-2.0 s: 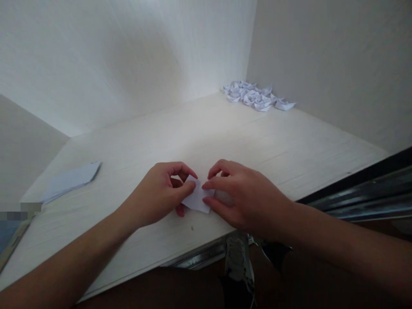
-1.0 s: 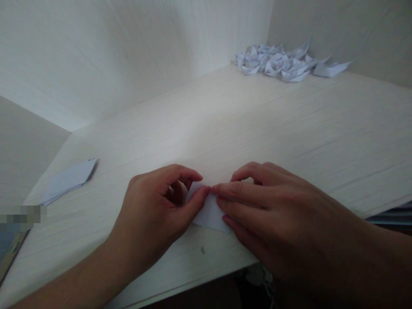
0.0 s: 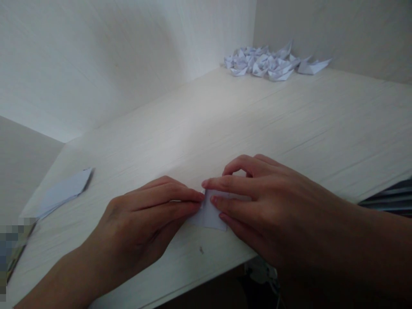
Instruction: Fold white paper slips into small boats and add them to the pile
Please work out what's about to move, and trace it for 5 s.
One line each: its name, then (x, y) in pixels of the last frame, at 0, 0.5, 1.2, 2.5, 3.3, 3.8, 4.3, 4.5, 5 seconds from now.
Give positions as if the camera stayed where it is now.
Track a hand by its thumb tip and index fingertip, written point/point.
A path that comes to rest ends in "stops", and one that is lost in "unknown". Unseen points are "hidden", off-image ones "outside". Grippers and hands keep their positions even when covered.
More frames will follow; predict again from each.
folded white paper slip: (209, 209) (208, 211) (209, 211) (209, 212) (210, 210) (207, 215) (234, 205) (241, 200) (232, 192)
left hand: (187, 212)/(204, 211) (190, 211)/(208, 211) (195, 206)/(211, 193) (195, 207)/(213, 191) (199, 278)/(206, 210) (205, 271)/(201, 207) (254, 273)/(235, 220) (261, 260)/(245, 221) (233, 207)/(225, 180)
right hand: (223, 216)/(222, 216) (222, 220)/(218, 216) (225, 220)/(220, 217) (226, 228)/(245, 235) (221, 228)/(239, 218) (224, 241)/(189, 195) (234, 188)/(227, 170) (234, 188)/(232, 169) (234, 200)/(225, 179)

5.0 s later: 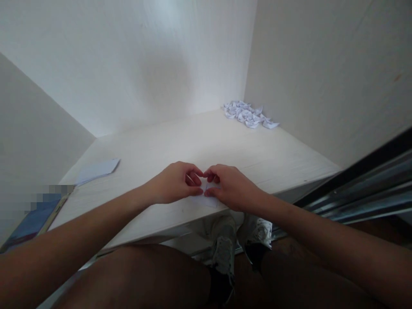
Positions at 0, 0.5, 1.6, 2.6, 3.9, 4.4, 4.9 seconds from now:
folded white paper slip: (206, 186) (206, 183) (210, 191) (207, 189) hidden (207, 192) (210, 194)
left hand: (204, 192)/(204, 180) (203, 177)/(203, 173) (202, 194)/(205, 196) (200, 190)/(205, 193) unknown
right hand: (206, 190)/(204, 179) (208, 180)/(207, 171) (212, 178)/(206, 173) (212, 189)/(206, 191) unknown

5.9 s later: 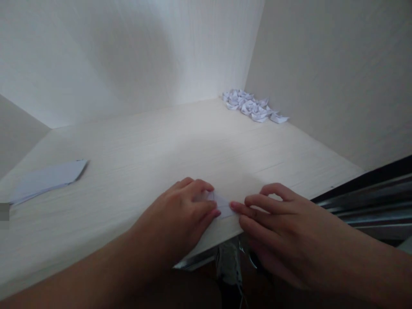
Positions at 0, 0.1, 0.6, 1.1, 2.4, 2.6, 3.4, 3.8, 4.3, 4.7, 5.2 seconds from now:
folded white paper slip: (221, 205) (221, 207) (218, 212) (229, 180) (209, 165) (210, 166) (208, 169) (208, 170) (210, 170) stops
left hand: (214, 207)/(216, 211) (214, 201)/(214, 206) (216, 206)/(209, 196) (227, 181)/(214, 176) (218, 174)/(205, 154) (218, 175)/(203, 156) (215, 176)/(195, 161) (213, 174)/(198, 164) (218, 176)/(207, 168) (218, 176)/(214, 169) (217, 172)/(212, 164)
right hand: (246, 242)/(235, 224) (245, 243)/(236, 224) (243, 232)/(241, 220) (239, 179)/(242, 158) (219, 168)/(212, 157) (219, 169)/(216, 158) (219, 171)/(220, 163) (219, 172)/(218, 164) (221, 171)/(220, 160) (220, 174)/(215, 169) (215, 181)/(215, 168)

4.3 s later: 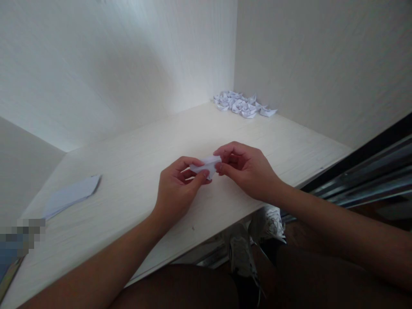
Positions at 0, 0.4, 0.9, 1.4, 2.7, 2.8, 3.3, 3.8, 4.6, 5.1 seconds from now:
left hand: (213, 172)/(203, 166) (213, 172)/(210, 166) (212, 168)/(208, 162) (212, 170)/(208, 160) (213, 172)/(209, 164) (213, 172)/(209, 163) (212, 172)/(209, 164) (214, 170)/(211, 167) (213, 170)/(213, 169) (214, 171)/(213, 171)
right hand: (215, 167)/(213, 158) (215, 170)/(210, 166) (210, 176)/(210, 165) (213, 169)/(212, 167) (214, 167)/(212, 165) (213, 169)/(211, 165) (209, 170)/(209, 165) (209, 171)/(210, 171) stops

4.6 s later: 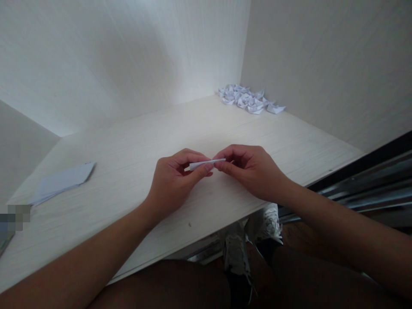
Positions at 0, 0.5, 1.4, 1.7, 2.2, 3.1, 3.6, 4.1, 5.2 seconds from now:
folded white paper slip: (207, 163) (207, 164) (208, 168) (210, 166) (215, 159) (208, 161) (199, 157) (203, 158) (209, 159)
left hand: (215, 165)/(214, 163) (215, 165)/(215, 165) (216, 168)/(216, 168) (216, 167)/(215, 166) (186, 141)/(184, 140) (213, 164)/(214, 154) (206, 157)/(204, 152) (205, 155)/(199, 153) (210, 163)/(210, 164)
right hand: (212, 164)/(213, 166) (213, 163)/(213, 168) (214, 165)/(213, 172) (217, 166)/(217, 172) (223, 156)/(228, 165) (210, 165)/(212, 170) (202, 173)/(205, 166) (205, 157)/(204, 156) (202, 163)/(207, 173)

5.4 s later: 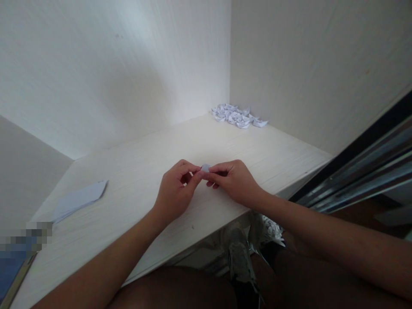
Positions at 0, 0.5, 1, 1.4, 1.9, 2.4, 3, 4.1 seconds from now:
left hand: (205, 171)/(206, 175) (204, 167)/(206, 173) (204, 170)/(201, 182) (205, 170)/(205, 175) (211, 175)/(202, 173) (212, 177)/(207, 174) (207, 179)/(207, 174) (202, 180)/(201, 167)
right hand: (200, 173)/(203, 182) (206, 175)/(200, 169) (207, 175)/(201, 171) (208, 174)/(204, 167) (206, 179)/(201, 171) (206, 176)/(203, 172) (206, 176)/(199, 171) (204, 174)/(204, 173)

